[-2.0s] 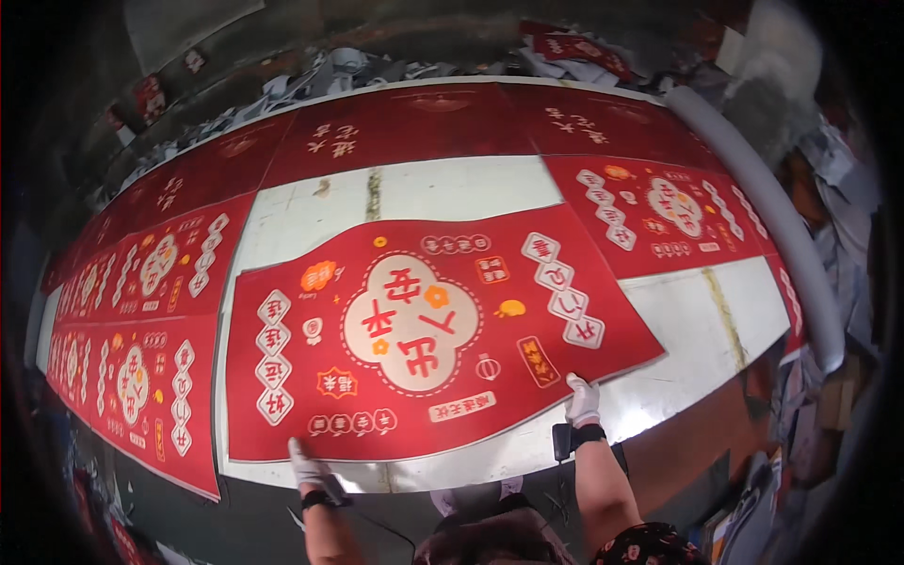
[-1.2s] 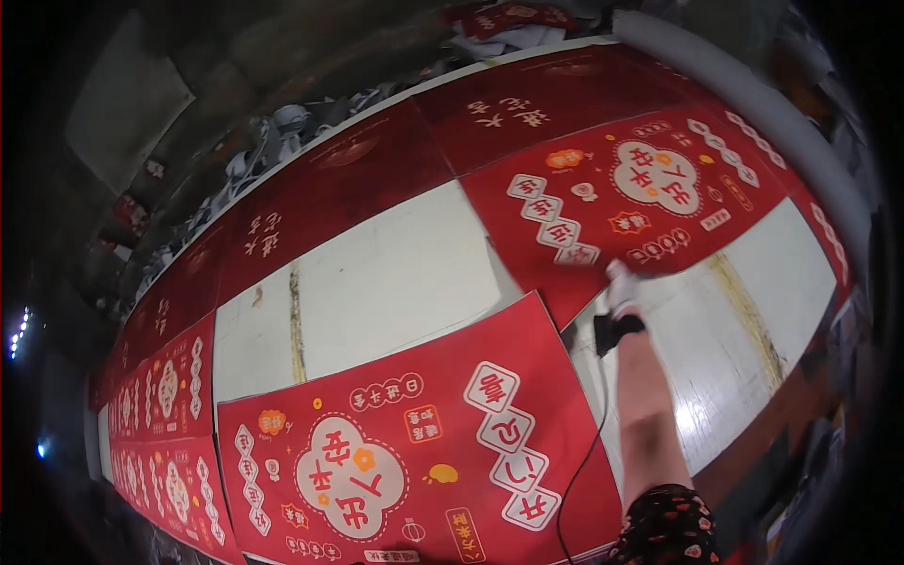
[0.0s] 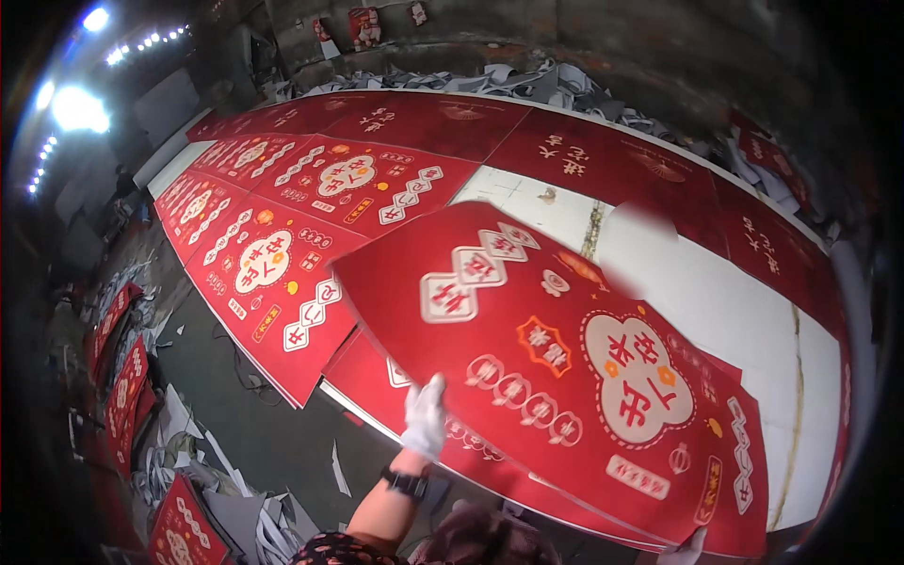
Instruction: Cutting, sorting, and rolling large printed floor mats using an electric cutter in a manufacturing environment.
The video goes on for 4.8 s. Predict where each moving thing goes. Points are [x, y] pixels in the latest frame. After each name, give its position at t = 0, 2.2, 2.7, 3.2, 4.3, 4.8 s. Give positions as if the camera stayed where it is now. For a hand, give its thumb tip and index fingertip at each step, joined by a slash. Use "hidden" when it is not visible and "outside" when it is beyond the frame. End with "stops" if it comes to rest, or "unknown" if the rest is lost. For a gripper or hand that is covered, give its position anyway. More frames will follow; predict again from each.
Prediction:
red mat with flower emblem: [633, 376] [213, 296] [177, 521] [202, 556] stops
red mat with flower emblem: [346, 175] [346, 175] [346, 175] [346, 175] [346, 175] [376, 168]
left hand: [443, 391]/[445, 387] [72, 354]/[77, 348] unknown

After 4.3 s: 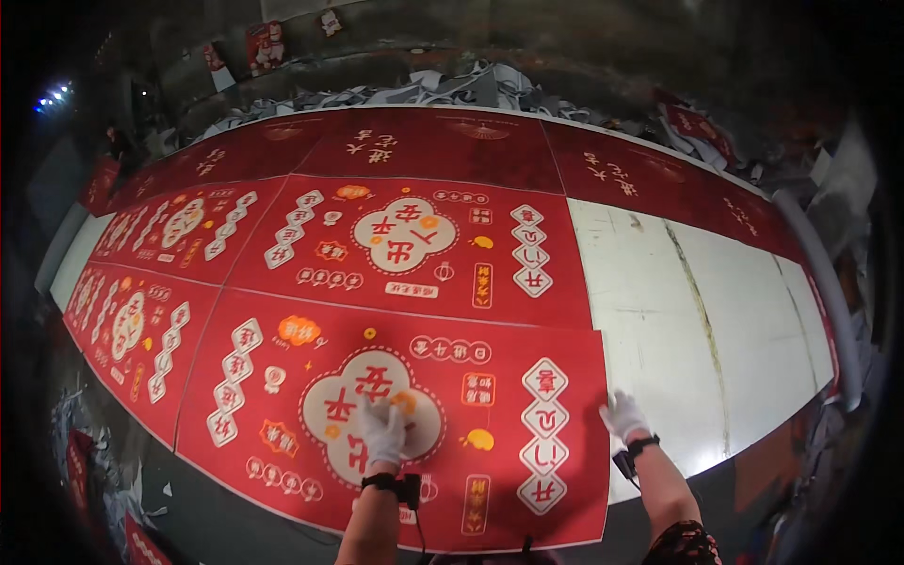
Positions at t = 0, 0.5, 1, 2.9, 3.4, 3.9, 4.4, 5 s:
red mat with flower emblem: [404, 233] [417, 225] [440, 245] [360, 427] hidden hidden hidden hidden
left hand: [390, 413]/[365, 401] [459, 390]/[429, 379] [383, 351]/[376, 353] [231, 488]/[231, 480] unknown
right hand: [596, 411]/[610, 395] [596, 256]/[596, 255] [632, 392]/[621, 399] [553, 362]/[528, 454] unknown

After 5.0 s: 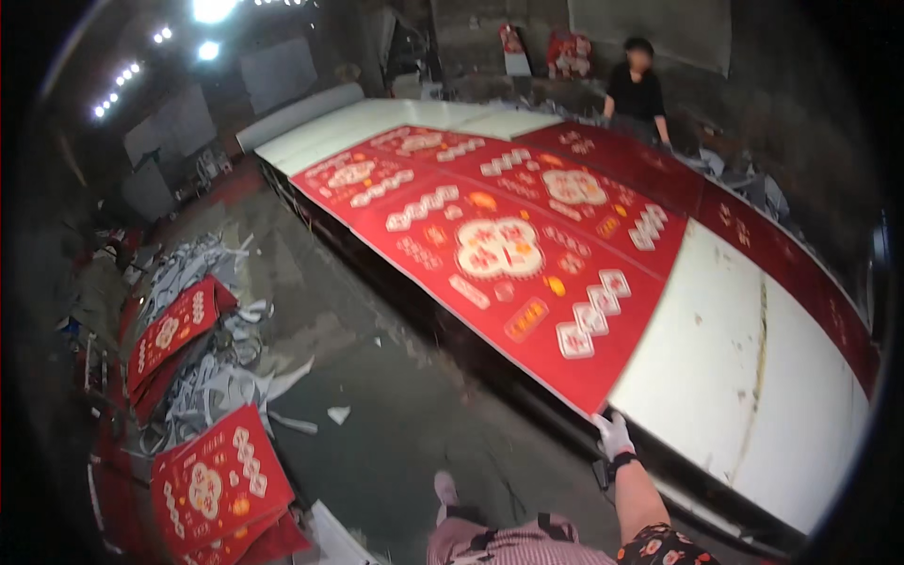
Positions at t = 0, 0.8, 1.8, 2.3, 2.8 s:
red mat with flower emblem: [573, 185] [573, 185] [570, 183] [572, 194] [506, 221]
left hand: [381, 564]/[377, 564] [507, 269]/[496, 256] [530, 268]/[521, 257] [503, 179]/[519, 184] [431, 243]/[428, 250]
right hand: [590, 419]/[604, 411] [645, 287]/[669, 291] [672, 246]/[672, 249] [645, 306]/[641, 317] [608, 397]/[609, 399]

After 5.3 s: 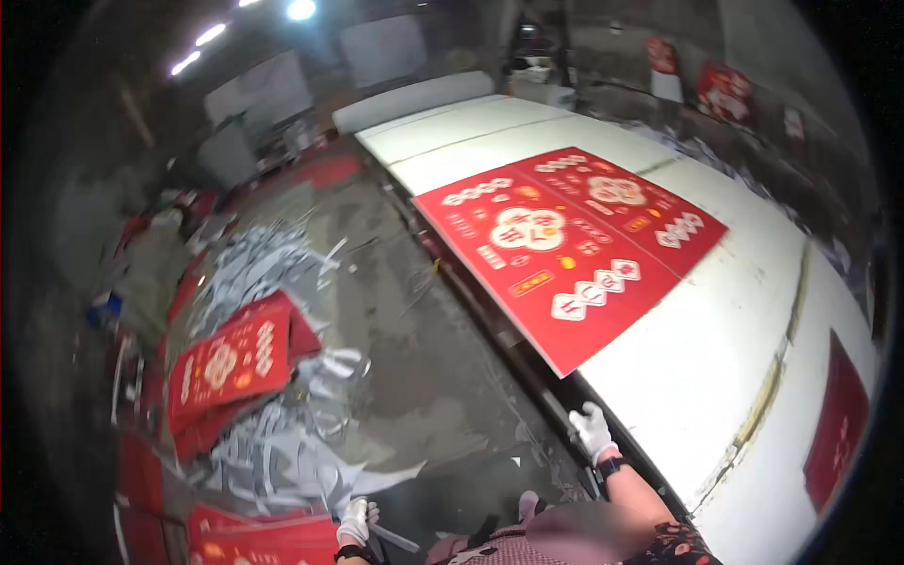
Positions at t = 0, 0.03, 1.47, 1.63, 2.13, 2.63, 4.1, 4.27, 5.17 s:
red mat with flower emblem: [616, 191] [616, 191] [626, 190] [623, 170] [623, 212] [553, 237] [317, 236] [246, 251] [241, 301]
left hand: [368, 505]/[373, 507] [369, 489]/[375, 492] [571, 266]/[566, 254] [570, 262]/[564, 250] [582, 209]/[582, 220] [484, 229]/[490, 234] [243, 243]/[229, 242] [177, 278]/[167, 287] [347, 323]/[350, 325]
right hand: [571, 426]/[579, 420] [578, 407]/[589, 401] [704, 254]/[702, 259] [714, 218]/[711, 218] [614, 334]/[616, 338] [602, 394]/[600, 401] unknown

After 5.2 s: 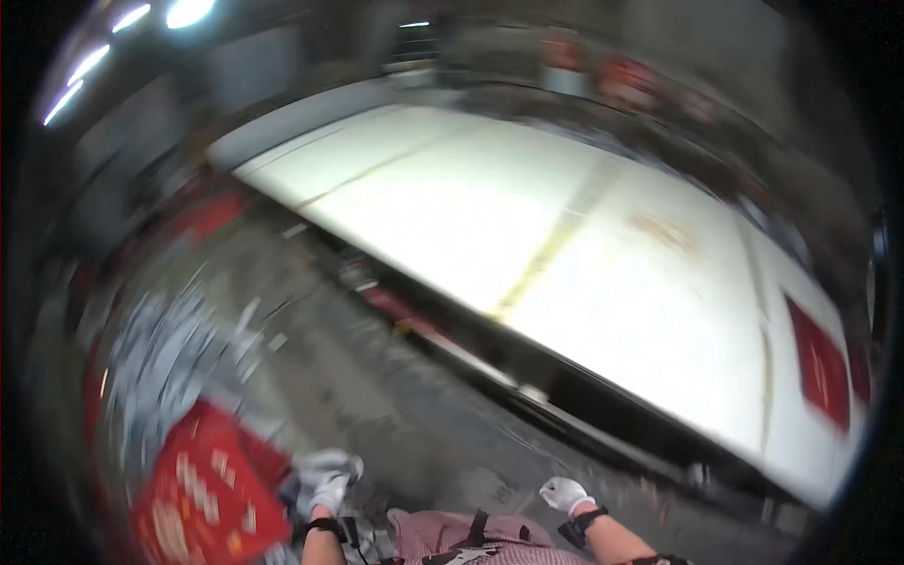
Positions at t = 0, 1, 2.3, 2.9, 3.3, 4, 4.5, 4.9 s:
dark red mat stack with fan print: hidden [839, 383] [848, 383] [818, 430] [808, 433] [826, 427] [822, 440] [814, 441]
left hand: [342, 478]/[342, 475] [746, 441]/[746, 447] [817, 387]/[813, 391] [796, 459]/[785, 458] [765, 474]/[754, 476] [839, 410]/[835, 403] [823, 451]/[820, 441] [819, 427]/[812, 415]
right hand: [543, 492]/[545, 494] outside unknown

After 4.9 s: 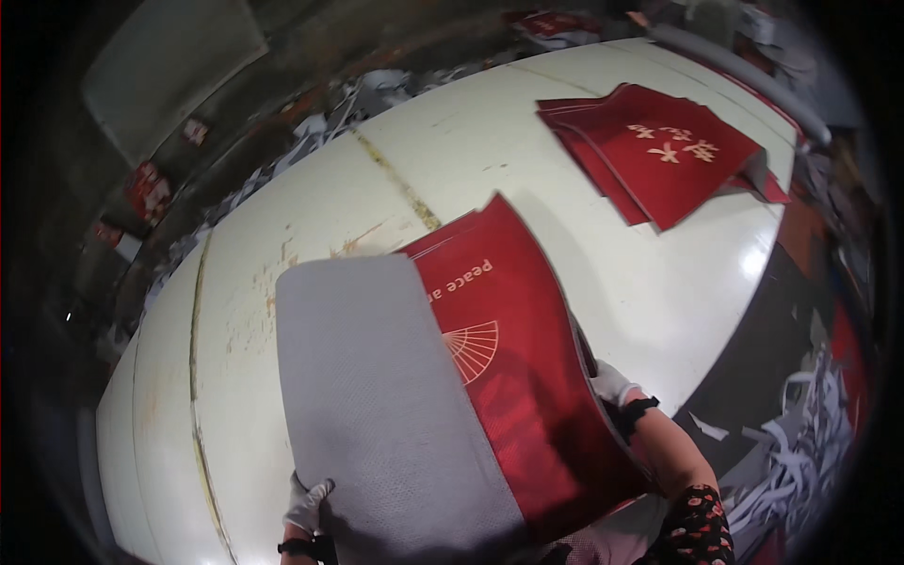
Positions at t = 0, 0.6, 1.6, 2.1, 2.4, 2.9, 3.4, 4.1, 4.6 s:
dark red mat stack with fan print: [452, 395] [599, 519] hidden hidden hidden hidden hidden hidden hidden
dark red mat stack with fan print: [661, 151] [661, 151] [661, 151] [661, 151] [661, 151] [661, 151] [658, 157] [658, 176] [663, 149]
left hand: [327, 485]/[304, 469] outside/[408, 545] outside [598, 486]/[600, 484] [672, 430]/[666, 419] [728, 304]/[712, 306] [664, 183]/[665, 186] [672, 222]/[663, 225] [674, 120]/[655, 115]
right hand: [569, 376]/[574, 375] outside unknown

